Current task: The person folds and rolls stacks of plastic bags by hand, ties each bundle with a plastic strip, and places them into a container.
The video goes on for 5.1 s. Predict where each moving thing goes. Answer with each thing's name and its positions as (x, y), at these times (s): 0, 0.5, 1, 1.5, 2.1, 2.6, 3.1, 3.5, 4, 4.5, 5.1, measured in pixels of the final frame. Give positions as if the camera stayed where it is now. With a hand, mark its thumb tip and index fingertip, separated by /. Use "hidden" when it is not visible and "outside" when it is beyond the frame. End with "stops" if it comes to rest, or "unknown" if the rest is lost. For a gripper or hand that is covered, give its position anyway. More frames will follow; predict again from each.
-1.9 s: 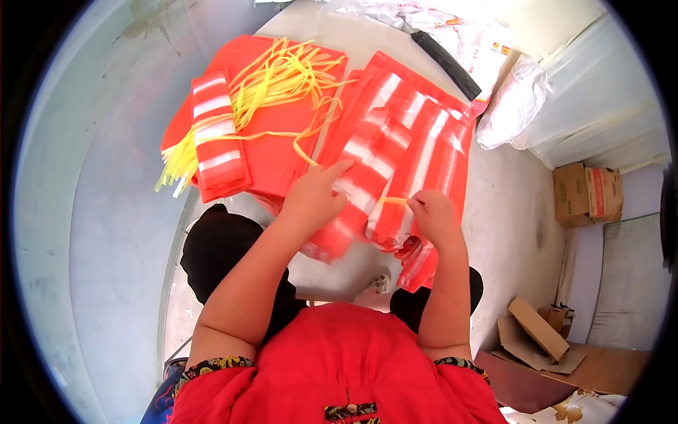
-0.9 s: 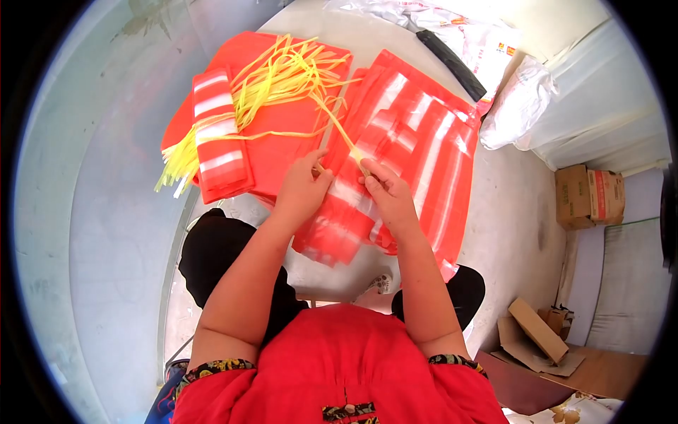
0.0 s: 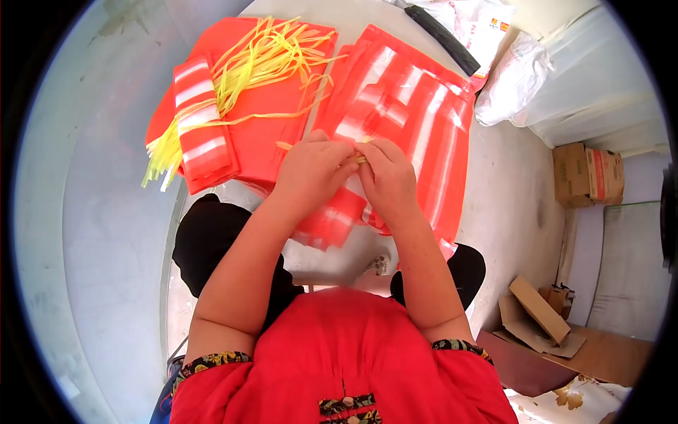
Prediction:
rolled bundle of red-and-white striped plastic bags: (352, 164) (351, 164) (348, 165) (345, 164) (343, 164) (346, 164) (346, 165) (345, 166) (346, 166) (349, 167) (368, 175)
yellow plastic tie strip: (360, 159) (354, 158) (349, 154) (345, 157) (334, 153) (363, 155) (353, 153) (348, 157) (344, 158) (348, 164) (369, 169)
left hand: (346, 165)/(349, 157) (342, 156)/(343, 150) (324, 147)/(321, 144) (311, 146)/(306, 144) (336, 160)/(331, 162) (338, 159)/(342, 151) (346, 160)/(341, 155) (338, 155)/(336, 159) (339, 149)/(334, 154) (333, 147)/(327, 143) (355, 177)/(355, 163)
right hand: (365, 159)/(360, 145) (358, 157)/(359, 155) (375, 158)/(373, 163) (379, 160)/(379, 165) (338, 161)/(341, 160) (346, 157)/(344, 155) (353, 160)/(350, 142) (353, 162)/(350, 149) (353, 168)/(352, 161) (374, 175)/(391, 143) (391, 160)/(395, 137)

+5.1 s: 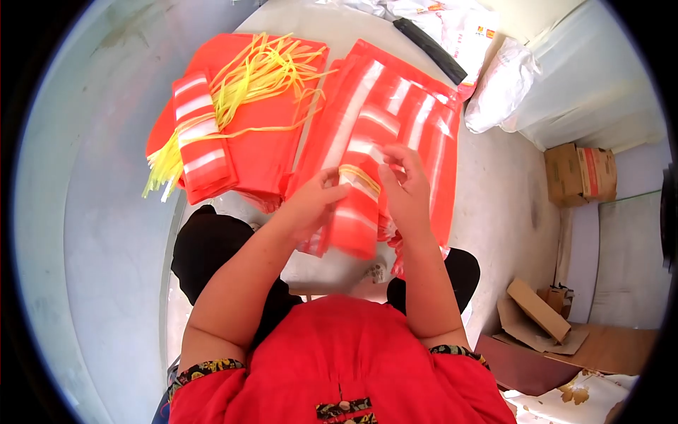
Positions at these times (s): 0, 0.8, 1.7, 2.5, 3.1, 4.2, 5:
rolled bundle of red-and-white striped plastic bags: (360, 182) (361, 175) (365, 177) (376, 206) (376, 208) (406, 224) (471, 316)
yellow plastic tie strip: (360, 177) (357, 170) (365, 170) (381, 180) (394, 188) (416, 210) (473, 313)
left hand: (348, 184)/(347, 173) (362, 204)/(347, 167) (363, 205)/(359, 178) (353, 231)/(357, 204) (359, 227)/(359, 202) (398, 246)/(388, 204) (372, 281)/(366, 266)
right hand: (381, 167)/(383, 146) (377, 168)/(397, 151) (383, 175)/(392, 159) (362, 186)/(364, 184) (411, 184)/(419, 155) (426, 237)/(428, 211) (473, 327)/(482, 313)

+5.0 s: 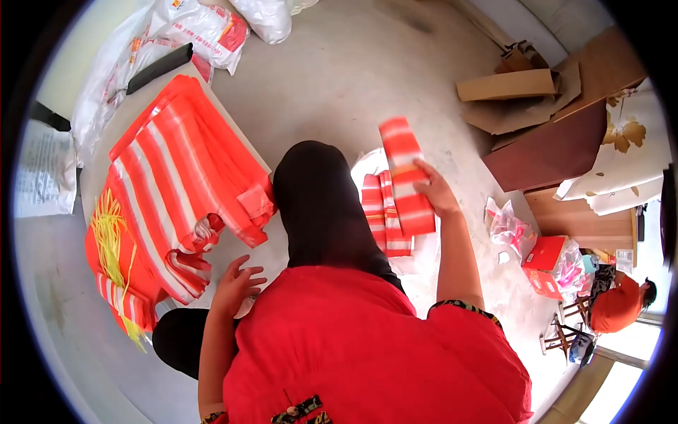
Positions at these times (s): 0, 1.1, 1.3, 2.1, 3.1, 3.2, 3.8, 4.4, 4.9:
rolled bundle of red-and-white striped plastic bags: (407, 175) (397, 211) (397, 210) (396, 213) hidden hidden hidden hidden hidden
yellow plastic tie strip: (406, 171) (398, 212) (398, 212) (397, 216) hidden hidden hidden hidden hidden
left hand: (247, 268)/(247, 256) (239, 279)/(238, 274) (242, 281)/(243, 276) (247, 288)/(249, 286) (244, 292)/(238, 290) (232, 294)/(231, 295) (226, 326)/(212, 316) (231, 329)/(222, 303) (265, 302)/(269, 298)
right hand: (414, 185)/(412, 162) (373, 248)/(385, 220) (375, 251)/(385, 226) (381, 232)/(379, 226) (382, 111)/(376, 103) (353, 134)/(352, 118) (329, 140)/(332, 125) (325, 140)/(329, 126) (321, 141)/(326, 127)

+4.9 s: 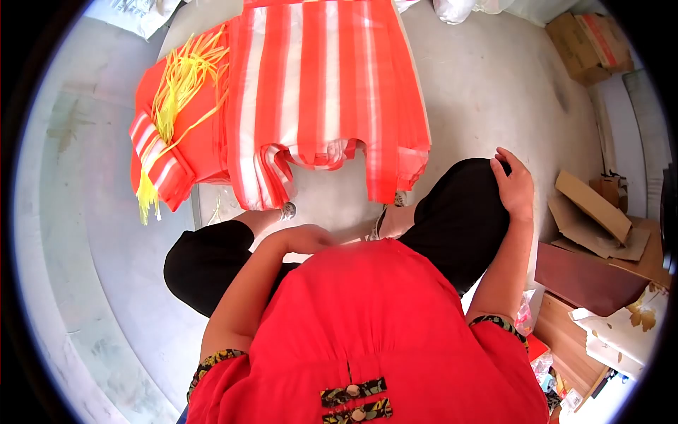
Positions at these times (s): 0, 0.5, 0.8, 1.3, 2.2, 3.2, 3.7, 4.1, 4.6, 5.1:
flat red-and-white striped plastic bag: (317, 77) (317, 77) (317, 77) (317, 77) (317, 77) (314, 63) (314, 62) (316, 60) (310, 58) (312, 54)
left hand: (334, 254)/(334, 250) (318, 131)/(318, 97) (329, 123)/(328, 93) (369, 119)/(370, 87) (296, 170)/(303, 144) (291, 156)/(295, 138) (295, 147)/(298, 134) (290, 134)/(290, 124) (216, 125)/(223, 114) (208, 104)/(218, 95)
right hand: (494, 160)/(500, 150) (496, 161)/(500, 149) (496, 163)/(501, 151) (495, 160)/(499, 149) (484, 150)/(487, 137) (326, 152)/(318, 144) (321, 133)/(321, 131) (310, 136)/(308, 118) (314, 106)/(314, 120) (322, 96)/(316, 107)

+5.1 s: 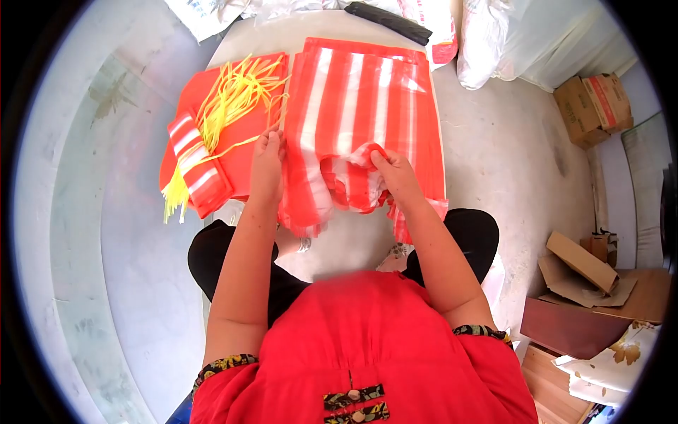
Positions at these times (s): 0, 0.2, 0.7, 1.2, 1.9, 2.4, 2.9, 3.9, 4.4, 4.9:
flat red-and-white striped plastic bag: (358, 107) (358, 107) (358, 108) (356, 113) (353, 121) (354, 113) (360, 113) (366, 118) stops
left hand: (273, 130)/(278, 124) (278, 129)/(283, 123) (287, 140)/(280, 131) (285, 193)/(276, 170) (270, 206)/(268, 183) (283, 179)/(291, 152) (311, 154)/(308, 142) (341, 192)/(366, 168) (344, 200)/(362, 166) (343, 176)/(351, 165)
right hand: (372, 150)/(364, 158) (374, 148)/(367, 158) (375, 151)/(366, 155) (356, 169)/(352, 168) (282, 227)/(273, 208) (317, 173)/(312, 157) (363, 162)/(360, 152) (427, 196)/(426, 189) (365, 196)/(364, 189) (431, 164)/(428, 155)

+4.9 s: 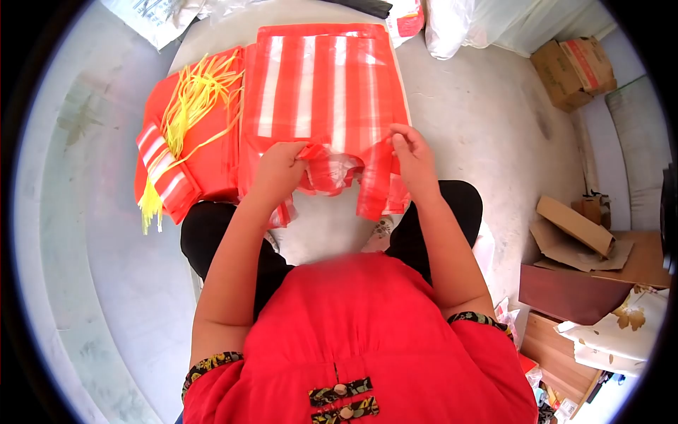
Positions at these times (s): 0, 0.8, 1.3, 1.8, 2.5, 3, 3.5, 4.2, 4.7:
flat red-and-white striped plastic bag: (323, 98) (325, 91) (324, 100) (306, 91) (305, 88) (306, 88) (308, 88) (307, 87) (305, 115)
left hand: (302, 160)/(309, 148) (297, 139)/(304, 144) (300, 181)/(320, 158) (303, 183)/(317, 159) (302, 176)/(318, 162) (301, 173)/(311, 158) (309, 146)/(303, 143) (285, 155)/(289, 138) (275, 175)/(271, 167)
right hand: (394, 135)/(390, 127) (384, 130)/(388, 112) (389, 189)/(374, 187) (336, 144)/(327, 131) (316, 145)/(314, 128) (333, 144)/(322, 131) (331, 163)/(322, 149) (335, 154)/(323, 137) (344, 150)/(350, 151)

